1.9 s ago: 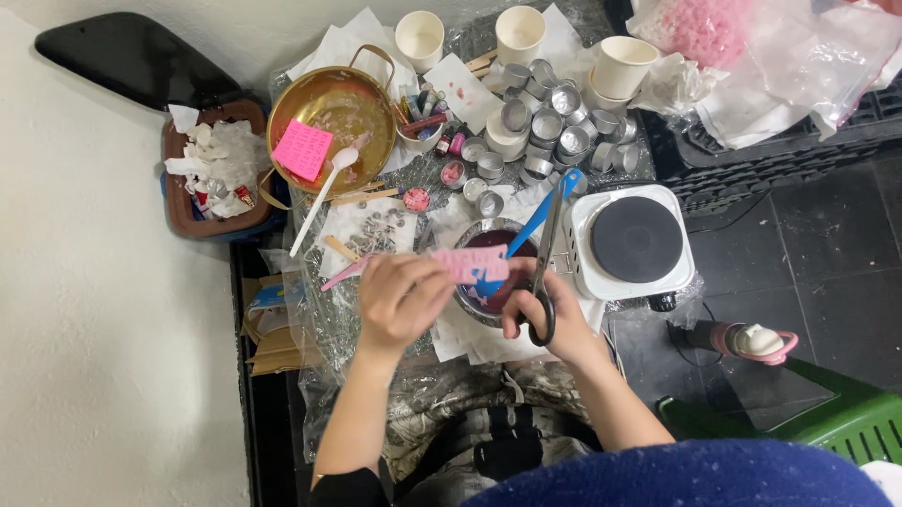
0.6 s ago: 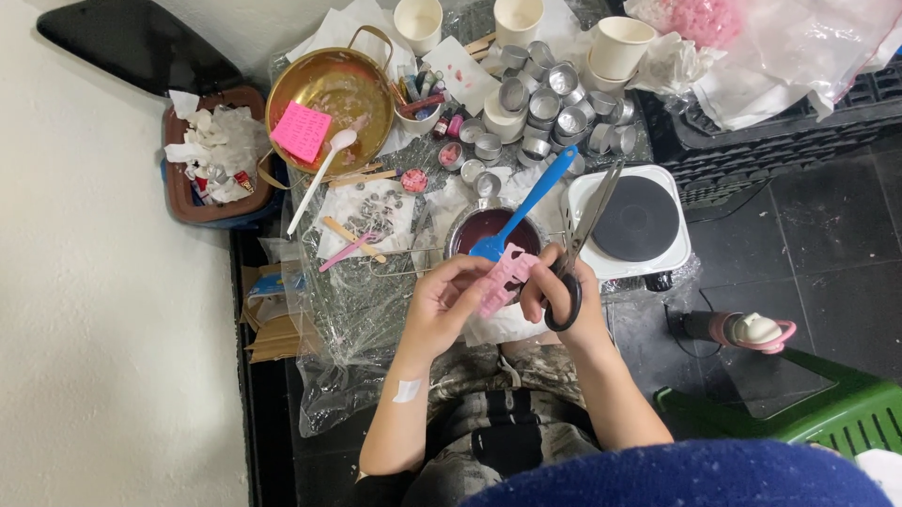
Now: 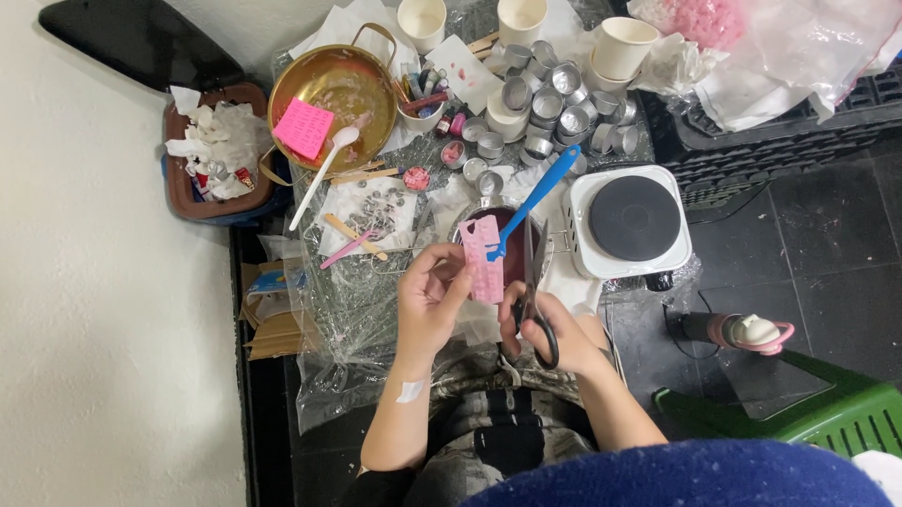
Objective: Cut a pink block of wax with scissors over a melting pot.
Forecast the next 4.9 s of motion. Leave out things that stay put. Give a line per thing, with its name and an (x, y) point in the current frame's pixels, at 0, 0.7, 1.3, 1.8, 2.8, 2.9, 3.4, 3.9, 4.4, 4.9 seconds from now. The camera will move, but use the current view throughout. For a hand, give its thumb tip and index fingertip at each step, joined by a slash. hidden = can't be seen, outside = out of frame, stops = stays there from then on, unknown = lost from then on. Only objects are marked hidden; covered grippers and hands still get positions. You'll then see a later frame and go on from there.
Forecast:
black-handled scissors: (531, 299) (510, 322) (506, 322) (497, 322) (502, 320) (503, 321) (506, 321) (513, 322) (514, 320) (525, 320)
pale pink wax block: (482, 258) (469, 249) (462, 245) (449, 239) (463, 250) (463, 251) (462, 247) (472, 241) (486, 238) (504, 246)
left hand: (472, 271)/(467, 258) (464, 263)/(455, 252) (461, 263)/(452, 249) (444, 256)/(433, 239) (467, 266)/(451, 242) (468, 266)/(452, 242) (465, 266)/(460, 242) (475, 261)/(479, 249) (479, 253)/(488, 246) (484, 259)/(483, 238)
right hand: (530, 331)/(505, 321) (506, 360)/(501, 347) (498, 362)/(500, 351) (477, 358)/(497, 350) (479, 358)/(497, 350) (487, 361)/(497, 349) (489, 358)/(506, 352) (499, 361)/(515, 353) (503, 365)/(518, 352) (513, 363)/(529, 352)

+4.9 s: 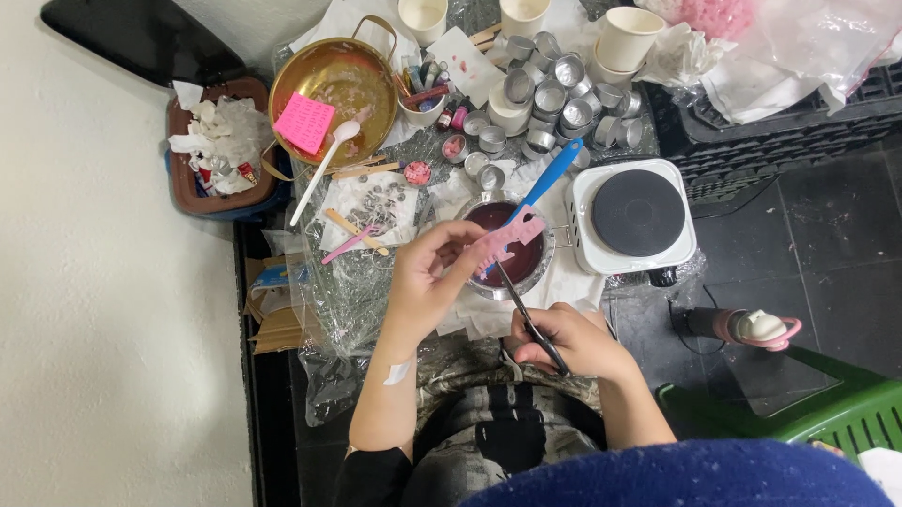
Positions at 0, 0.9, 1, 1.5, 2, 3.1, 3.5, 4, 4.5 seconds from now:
black-handled scissors: (526, 315) (534, 319) (535, 319) (537, 312) (539, 309) (570, 252) (603, 242) (601, 243) (577, 248)
pale pink wax block: (505, 241) (507, 267) (506, 268) (506, 249) (510, 248) (518, 246) (545, 235) (544, 237) (522, 250)
left hand: (484, 254)/(483, 232) (492, 255)/(493, 240) (496, 257)/(496, 244) (492, 258)/(493, 226) (498, 259)/(502, 222) (498, 257)/(502, 230) (442, 203)/(440, 185) (443, 147)/(441, 133) (508, 255)/(513, 219)
right hand: (514, 358)/(529, 348) (530, 360)/(543, 351) (529, 361)/(542, 352) (536, 351)/(546, 344) (529, 346)/(547, 340) (528, 264)/(534, 262) (561, 252)/(562, 258) (559, 257)/(561, 259) (538, 263)/(536, 266)

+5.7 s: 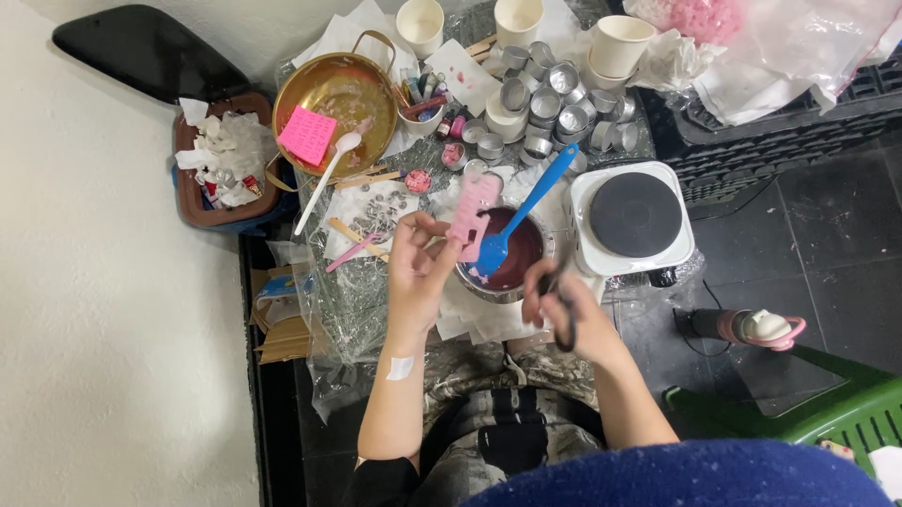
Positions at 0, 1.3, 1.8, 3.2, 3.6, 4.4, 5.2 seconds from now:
black-handled scissors: (558, 289) (524, 296) (525, 297) (533, 287) (534, 289) (541, 301) (540, 302)
pale pink wax block: (472, 215) (503, 219) (502, 224) (510, 247) (511, 248) (485, 237) (485, 240)
left hand: (456, 244)/(437, 222) (497, 258)/(492, 247) (497, 244)/(493, 231) (502, 262)/(504, 252) (504, 260)/(509, 251) (467, 242)/(472, 238) (467, 244)/(472, 240)
right hand: (540, 298)/(528, 290) (503, 329)/(520, 320) (504, 326)/(521, 322) (506, 318)/(527, 295) (506, 316)/(528, 298) (521, 332)/(537, 316) (523, 342)/(538, 319)

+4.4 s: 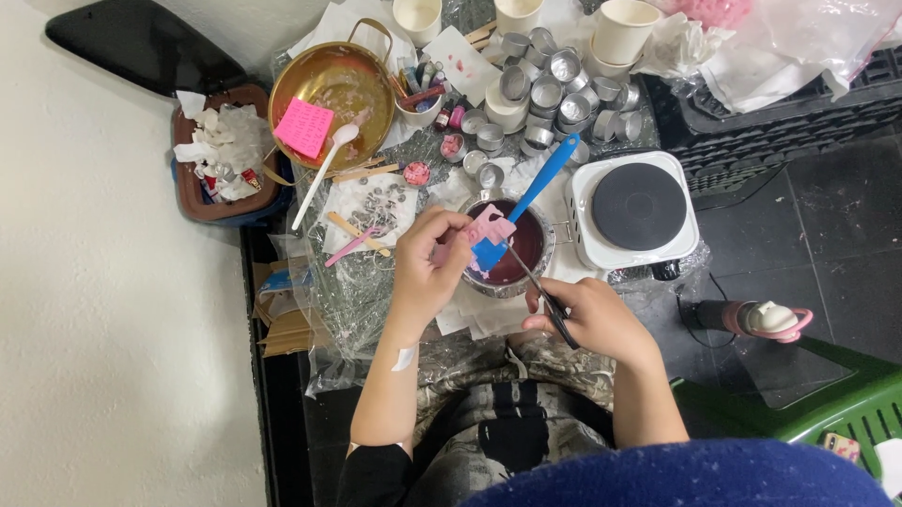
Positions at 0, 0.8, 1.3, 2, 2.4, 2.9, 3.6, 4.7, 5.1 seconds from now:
black-handled scissors: (543, 294) (541, 295) (539, 294) (541, 294) (543, 295) (537, 301) (536, 305) (531, 309) (531, 315)
pale pink wax block: (483, 230) (484, 233) (489, 238) (485, 233) (504, 239) (504, 256) (501, 254) (508, 269) (515, 270)
left hand: (465, 235)/(470, 231) (466, 237)/(471, 233) (471, 242)/(477, 236) (468, 236)/(474, 235) (485, 250)/(497, 249) (501, 244)/(508, 238) (489, 236)/(497, 231) (496, 248)/(503, 246) (504, 252)/(510, 245)
right hand: (522, 326)/(538, 309) (524, 336)/(539, 313) (524, 336)/(540, 318) (523, 331)/(543, 310) (521, 332)/(532, 311) (518, 335)/(524, 316) (521, 340)/(527, 328) (509, 340)/(519, 315) (507, 338)/(516, 325)

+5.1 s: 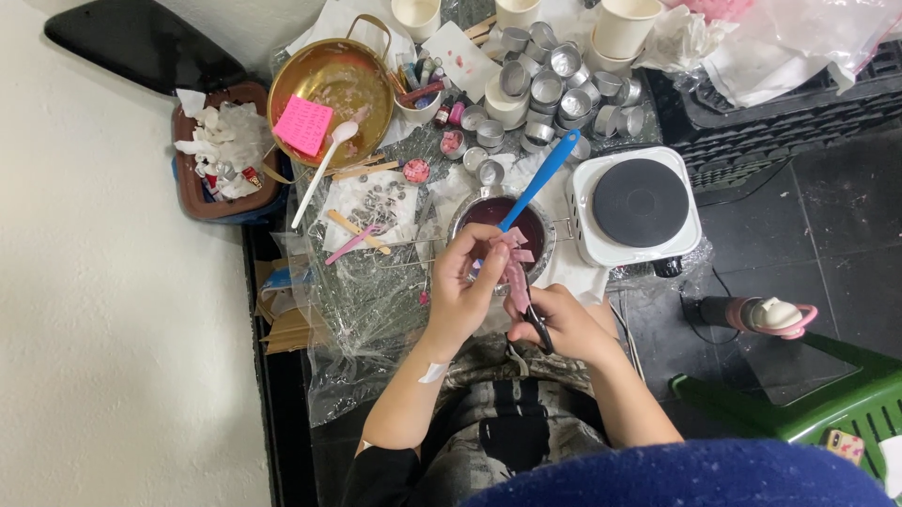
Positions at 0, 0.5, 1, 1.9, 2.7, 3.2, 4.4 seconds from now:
black-handled scissors: (531, 311) (537, 305) (546, 310) (545, 308) (558, 321) (553, 311) (544, 318)
pale pink wax block: (514, 266) (498, 264) (503, 257) (497, 252) (490, 261) (483, 236) (486, 231)
left hand: (504, 249)/(510, 241) (500, 253)/(499, 242) (498, 251)/(493, 242) (498, 247)/(495, 245) (500, 268)/(503, 258) (454, 266)/(430, 245) (487, 272)/(442, 201)
right hand: (507, 335)/(517, 322) (523, 348)/(534, 330) (540, 355)/(554, 339) (543, 354)/(555, 338) (551, 358)/(572, 351) (555, 355)/(569, 344) (538, 363)/(556, 345)

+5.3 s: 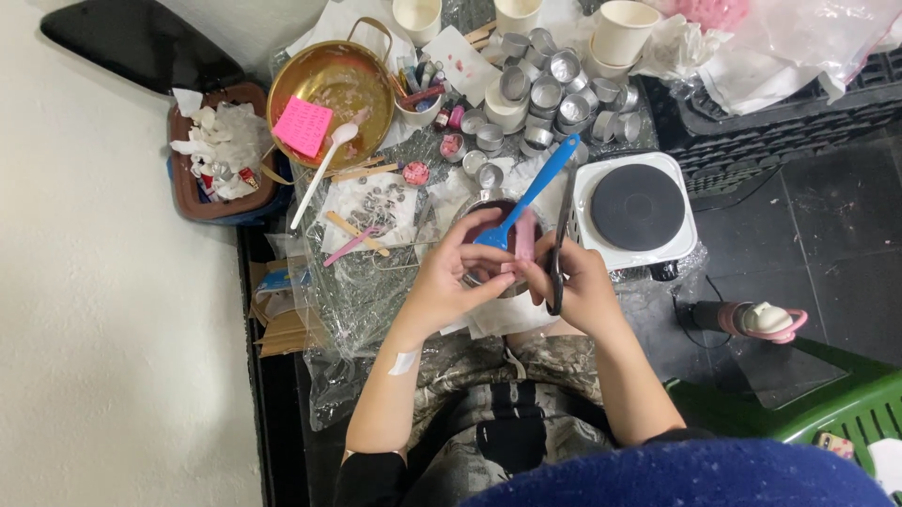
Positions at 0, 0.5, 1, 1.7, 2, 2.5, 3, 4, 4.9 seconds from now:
black-handled scissors: (558, 248) (575, 236) (572, 235) (514, 295) (515, 290) (515, 286) (518, 283) (516, 299) (515, 305)
pale pink wax block: (524, 239) (543, 233) (539, 234) (489, 226) (493, 234) (508, 242) (504, 242) (459, 216) (476, 216)
left hand: (509, 280)/(497, 214) (441, 144)/(421, 109) (499, 186)/(508, 167) (468, 240)/(454, 235) (474, 245)/(458, 242) (495, 254)/(483, 247) (492, 255)/(488, 242) (467, 225)/(435, 189) (473, 232)/(450, 193)
right hand: (520, 268)/(533, 267) (537, 253)/(541, 255) (535, 254)/(538, 258) (496, 334)/(487, 298) (494, 323)/(498, 302) (507, 322)/(497, 309) (506, 319)/(504, 309) (510, 340)/(515, 328) (511, 350)/(520, 337)

